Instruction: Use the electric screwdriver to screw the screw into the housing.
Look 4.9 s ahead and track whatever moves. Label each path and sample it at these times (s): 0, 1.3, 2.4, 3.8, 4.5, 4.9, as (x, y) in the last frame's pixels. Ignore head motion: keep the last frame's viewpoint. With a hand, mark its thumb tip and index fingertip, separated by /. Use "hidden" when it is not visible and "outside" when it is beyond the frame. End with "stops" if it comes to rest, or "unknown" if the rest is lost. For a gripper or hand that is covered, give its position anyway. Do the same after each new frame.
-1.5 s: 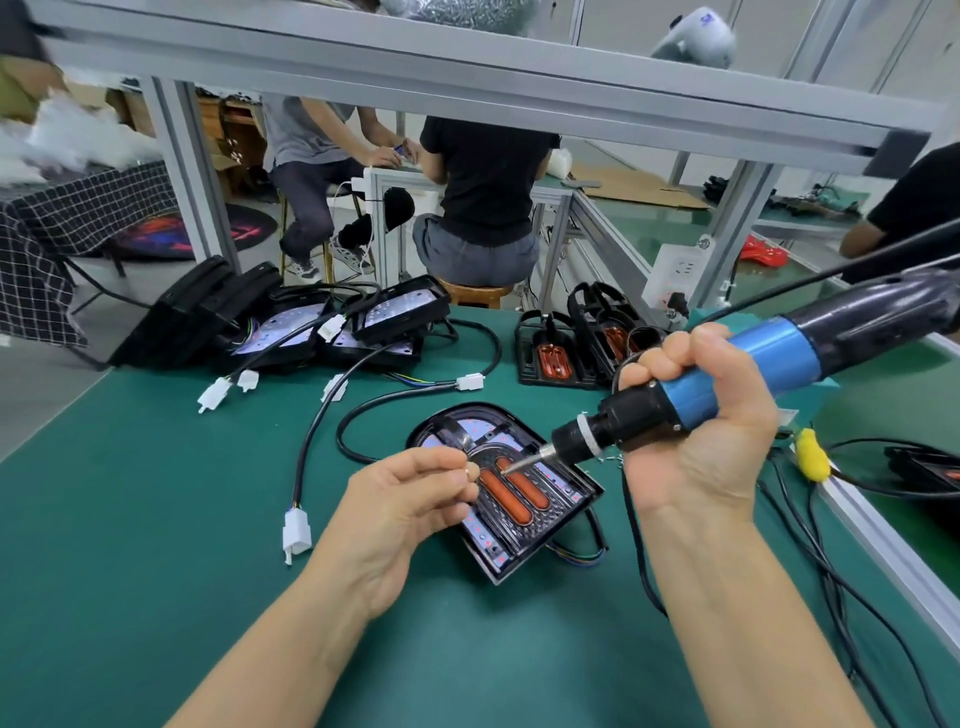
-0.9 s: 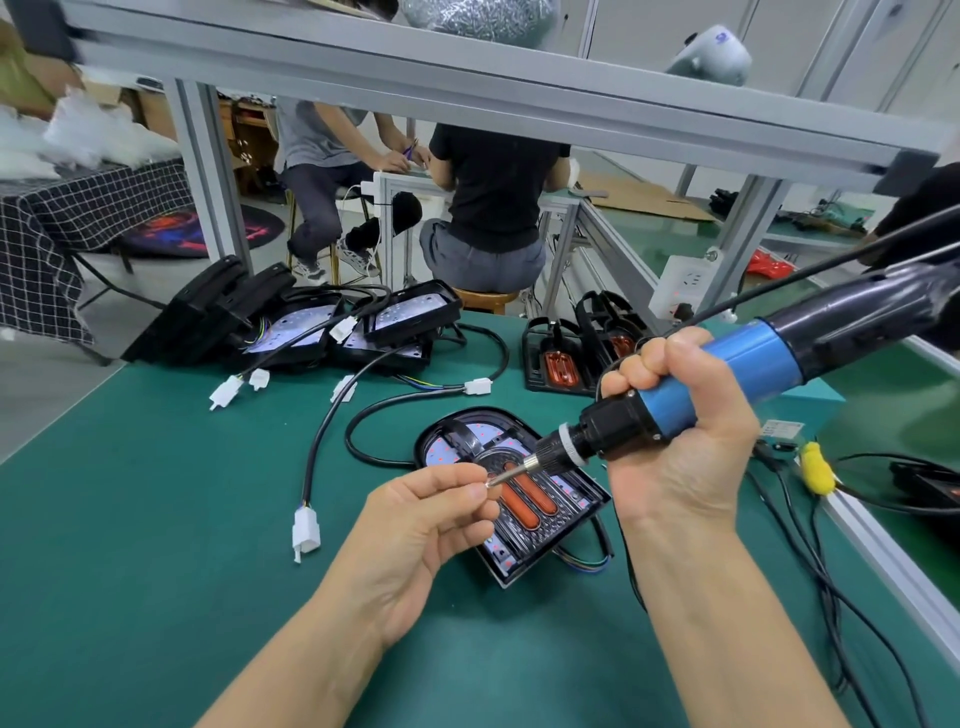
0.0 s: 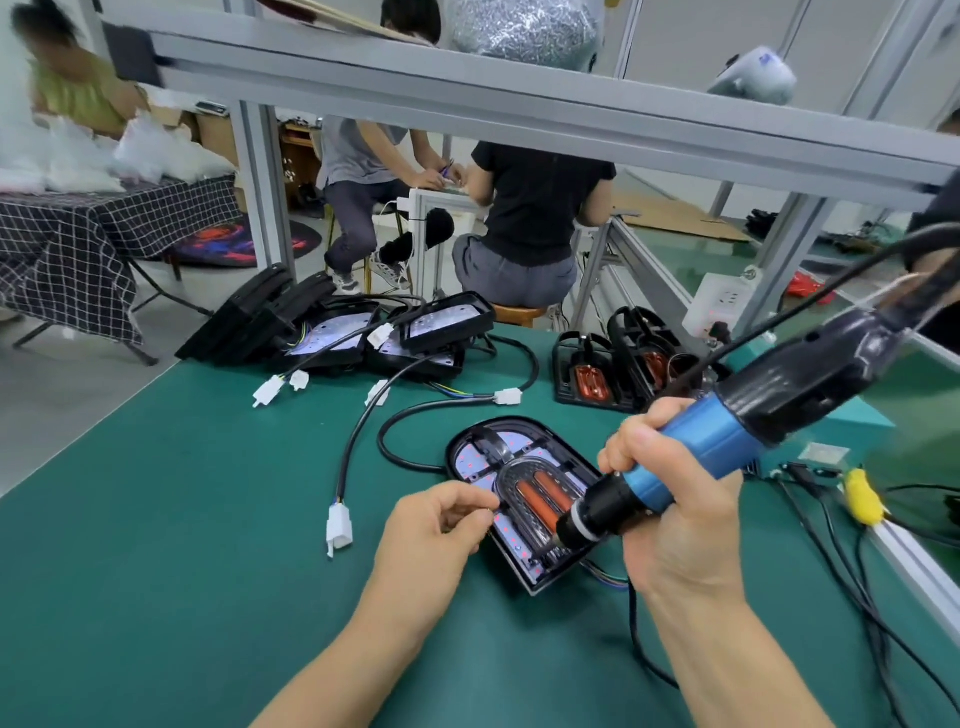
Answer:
blue and black electric screwdriver: (713, 438) outside (882, 370) (628, 362) (589, 358) (803, 327)
black lamp housing with orange strips and cable: (528, 495) (528, 495) (528, 495) (528, 495) (524, 512) (551, 512)
small silver screw: hidden (655, 482) (498, 433) (471, 448) hidden hidden
left hand: (487, 516)/(505, 511) (653, 470)/(664, 473) (493, 444)/(498, 434) (439, 461)/(449, 460) (464, 464)/(472, 471) (548, 436)/(562, 443)
right hand: (619, 440)/(647, 434) (945, 438)/outside (800, 347)/(837, 352) (582, 343)/(608, 345) (526, 361)/(549, 362) (706, 319)/(746, 338)

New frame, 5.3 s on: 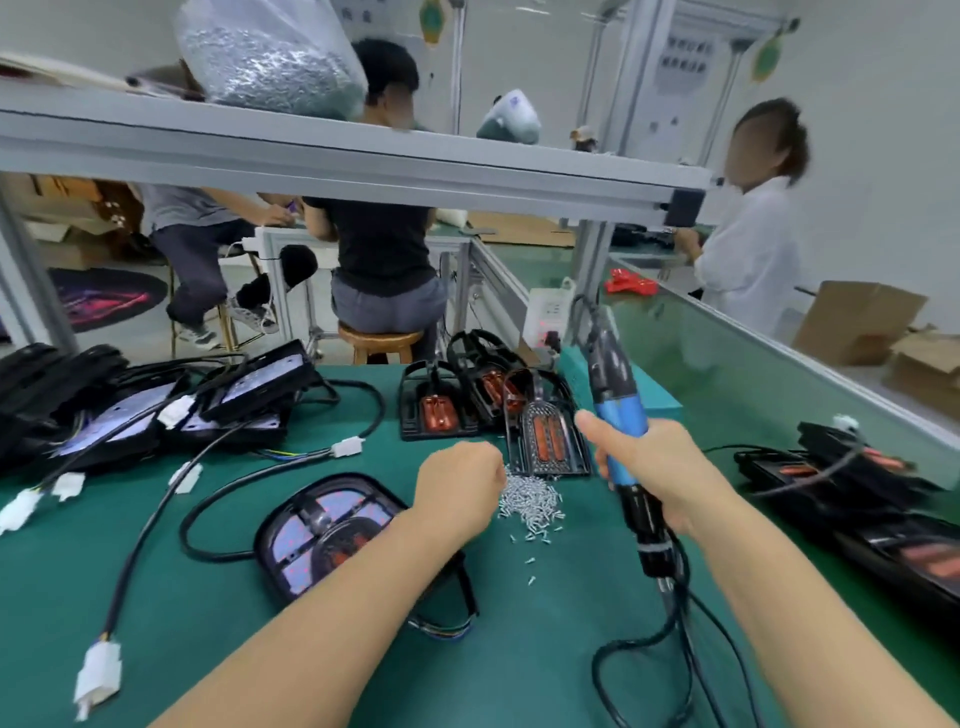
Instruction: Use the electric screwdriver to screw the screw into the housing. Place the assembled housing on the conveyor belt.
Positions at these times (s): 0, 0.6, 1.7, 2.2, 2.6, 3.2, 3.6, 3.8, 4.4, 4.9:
blue and black electric screwdriver: (622, 428) (626, 534) (628, 552) stops
black lamp housing with orange strips and cable: (353, 548) (353, 548) (351, 567) (360, 561) (363, 536) (450, 430) (741, 335) (932, 325) outside outside
left hand: (484, 469)/(489, 474) (470, 436)/(463, 460) (184, 545)/(218, 518) (214, 550)/(224, 540) (311, 537)/(307, 573) (378, 468)/(400, 404) (635, 360)/(630, 281) (774, 330)/(788, 268) outside outside
right hand: (572, 415)/(598, 447) (584, 527)/(640, 546) (384, 524)/(435, 538) (372, 589)/(410, 570) (397, 541)/(406, 541) (478, 485)/(482, 430) (728, 419)/(705, 366) (899, 405)/(880, 356) outside outside

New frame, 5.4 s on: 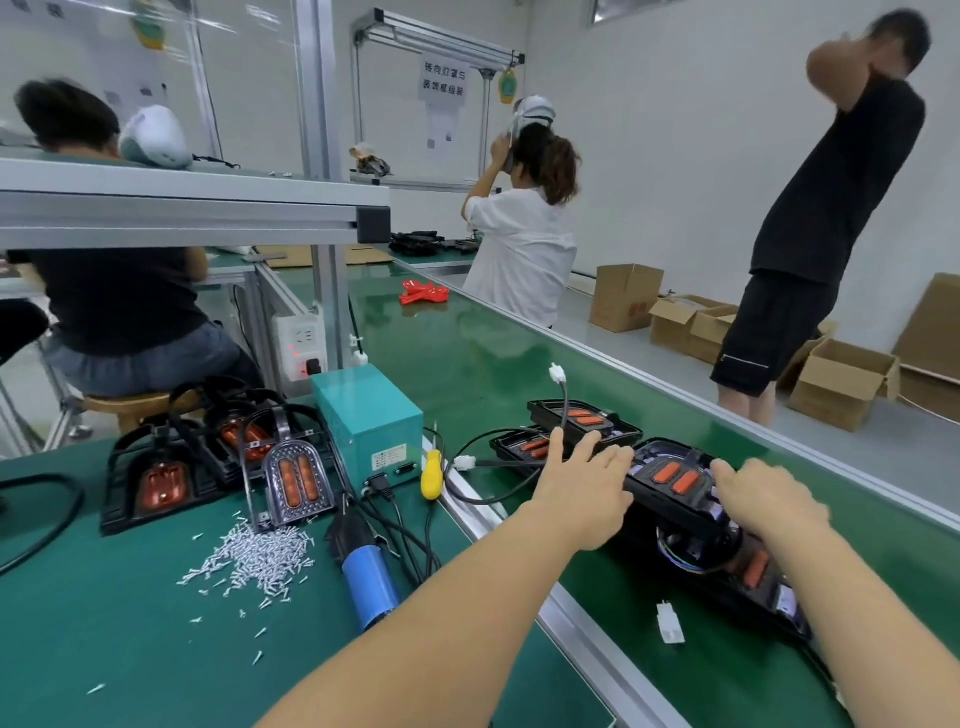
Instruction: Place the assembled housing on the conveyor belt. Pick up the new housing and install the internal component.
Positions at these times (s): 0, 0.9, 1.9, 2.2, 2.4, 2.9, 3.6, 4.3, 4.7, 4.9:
black lamp housing with orange strips and cable: (675, 483) (425, 482) stops
black lamp housing with white LED board and cable: outside outside outside outside outside (55, 621) outside outside outside outside
black insert frame with two orange strips: (295, 477) (295, 477) (295, 477) (295, 477) (295, 477) (295, 477) (295, 477) (284, 462) (213, 420) (142, 430)
left hand: (627, 483)/(625, 437) (209, 552)/(213, 498) outside outside outside outside outside outside outside outside
right hand: (724, 464)/(746, 482) (214, 503)/(254, 460) outside outside outside/(43, 501) (124, 614)/(103, 600) (64, 684)/(71, 694) (231, 485)/(259, 473) (220, 448)/(231, 459) (175, 439)/(189, 455)

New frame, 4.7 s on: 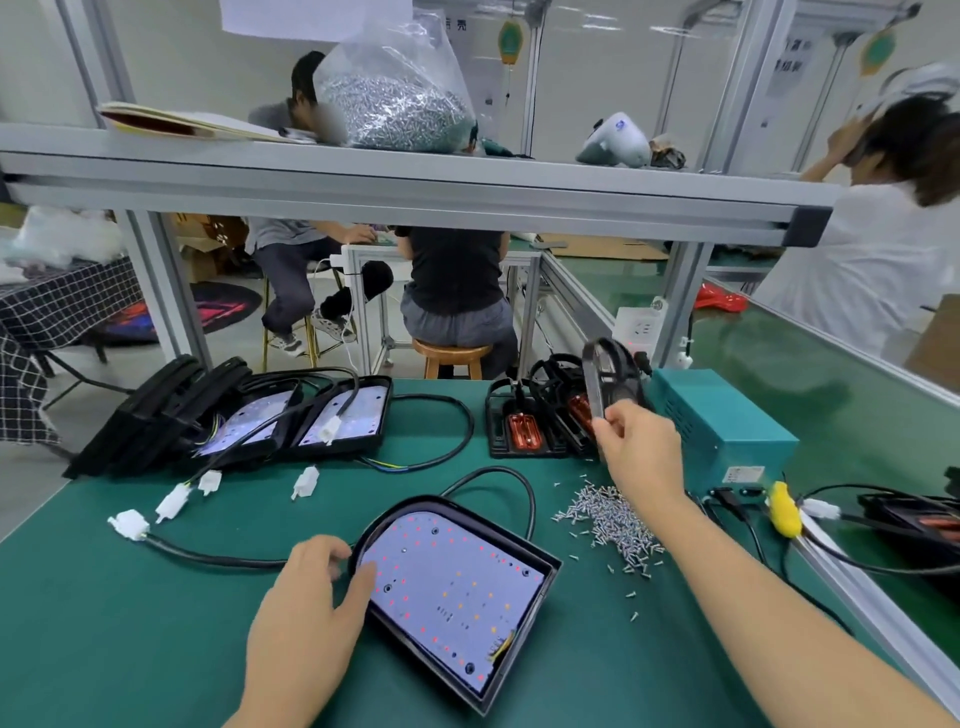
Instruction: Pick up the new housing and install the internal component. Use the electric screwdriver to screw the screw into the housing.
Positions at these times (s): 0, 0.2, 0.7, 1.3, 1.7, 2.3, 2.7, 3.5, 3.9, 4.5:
blue and black electric screwdriver: (744, 600) (744, 600) (744, 600) (744, 600) (744, 600) (744, 600) (744, 600) (744, 600) (749, 607) (771, 552)
black lamp housing with white LED board and cable: (450, 593) (451, 596) (453, 590) (454, 578) (461, 571) (457, 593) (478, 624) stops
black insert frame with two orange strips: (615, 393) (595, 391) (445, 546) (453, 578) (455, 578) (458, 598) (482, 631) (477, 615) stops
left hand: (370, 563)/(354, 554) (374, 555)/(358, 571) (393, 528)/(407, 533) (389, 504)/(437, 507) (405, 507)/(417, 498) (419, 513)/(422, 514) (447, 546)/(405, 526) (467, 494)/(457, 472) (562, 524)/(572, 535) (555, 521)/(574, 532)
right hand: (602, 418)/(608, 430) (595, 403)/(603, 419) (462, 694)/(459, 642) (450, 727)/(446, 671) (414, 678)/(450, 652) (502, 525)/(526, 562) (514, 545)/(562, 576) (711, 551)/(754, 572) (704, 623)/(771, 622) (733, 578)/(747, 585)

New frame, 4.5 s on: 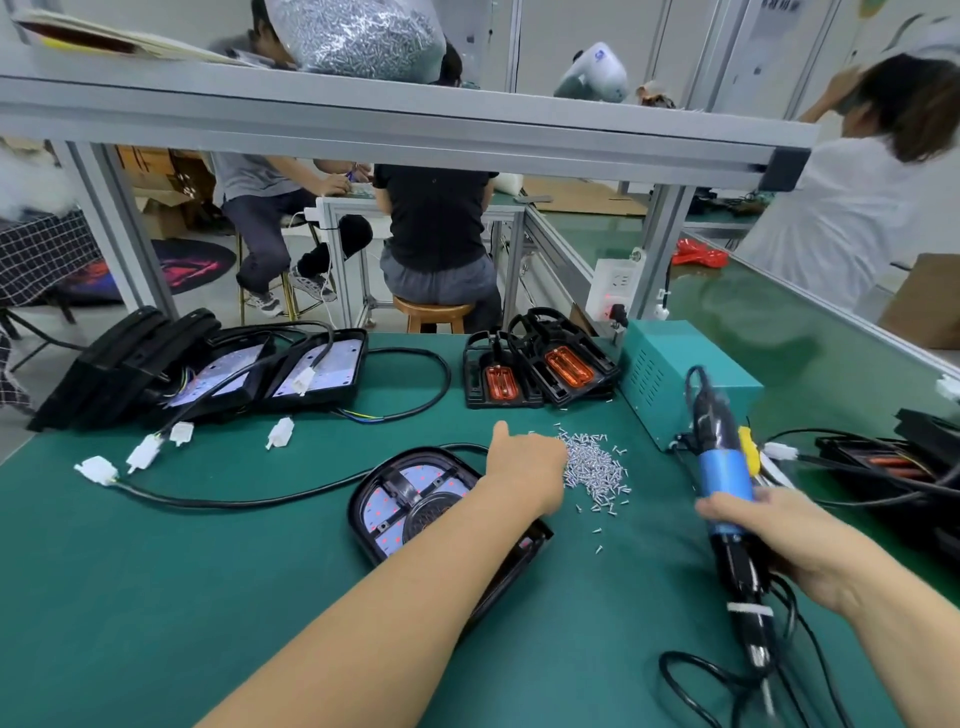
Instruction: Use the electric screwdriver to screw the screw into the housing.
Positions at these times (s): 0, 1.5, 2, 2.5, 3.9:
blue and black electric screwdriver: (727, 488) (771, 374) (675, 360) (658, 363) (667, 382)
small silver screw: hidden (490, 448) (465, 472) (466, 477) (470, 465)
left hand: (527, 465)/(543, 474) (494, 443)/(472, 420) (459, 486)/(434, 461) (462, 494)/(440, 469) (451, 472)/(431, 437)
right hand: (691, 513)/(704, 518) (730, 338)/(755, 354) (651, 332)/(672, 341) (635, 334)/(654, 345) (642, 351)/(658, 361)

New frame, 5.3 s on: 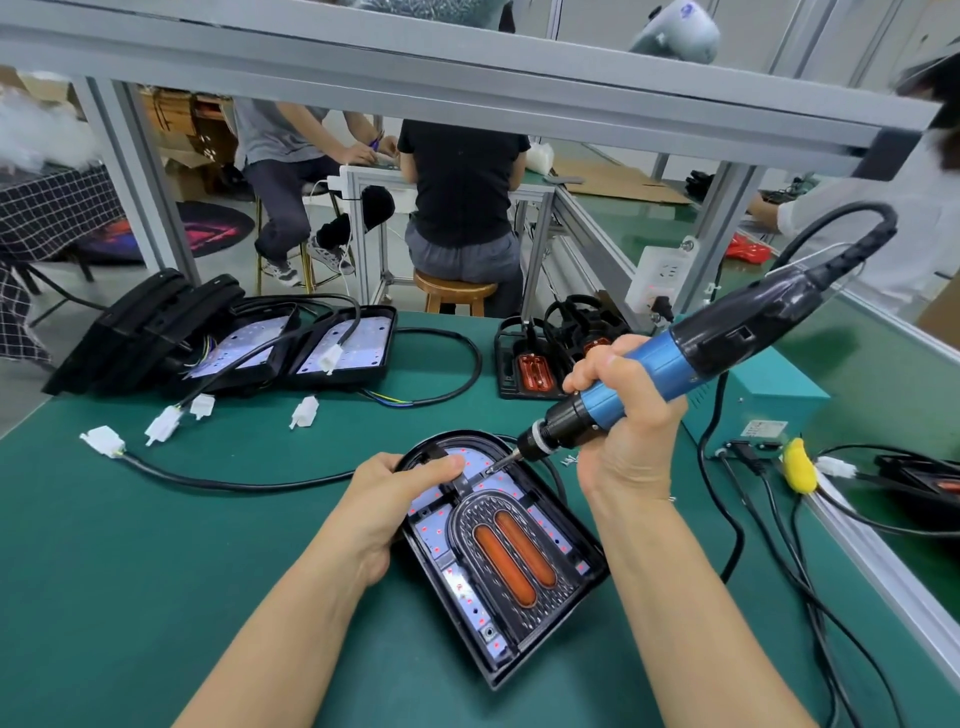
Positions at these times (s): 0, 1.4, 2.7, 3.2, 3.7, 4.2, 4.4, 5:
blue and black electric screwdriver: (653, 372) (609, 358) (870, 418) outside outside (805, 426) (766, 420) (780, 436)
black insert frame with two orange strips: (510, 552) (508, 529) (497, 532) (505, 542) stops
small silver screw: hidden hidden hidden hidden (648, 466) (513, 494) (499, 495) (565, 515)
left hand: (466, 465)/(444, 466) (457, 452)/(452, 462) (468, 436)/(448, 406) (622, 509)/(634, 501) (643, 464)/(647, 470) (507, 514)/(512, 495) (493, 512)/(507, 500) (516, 505)/(527, 518)
right hand: (587, 363)/(608, 365) (553, 338)/(579, 349) (836, 369)/(886, 347) (932, 421)/outside (953, 425)/outside (768, 382)/(803, 358) (725, 373)/(763, 346) (729, 400)/(770, 370)

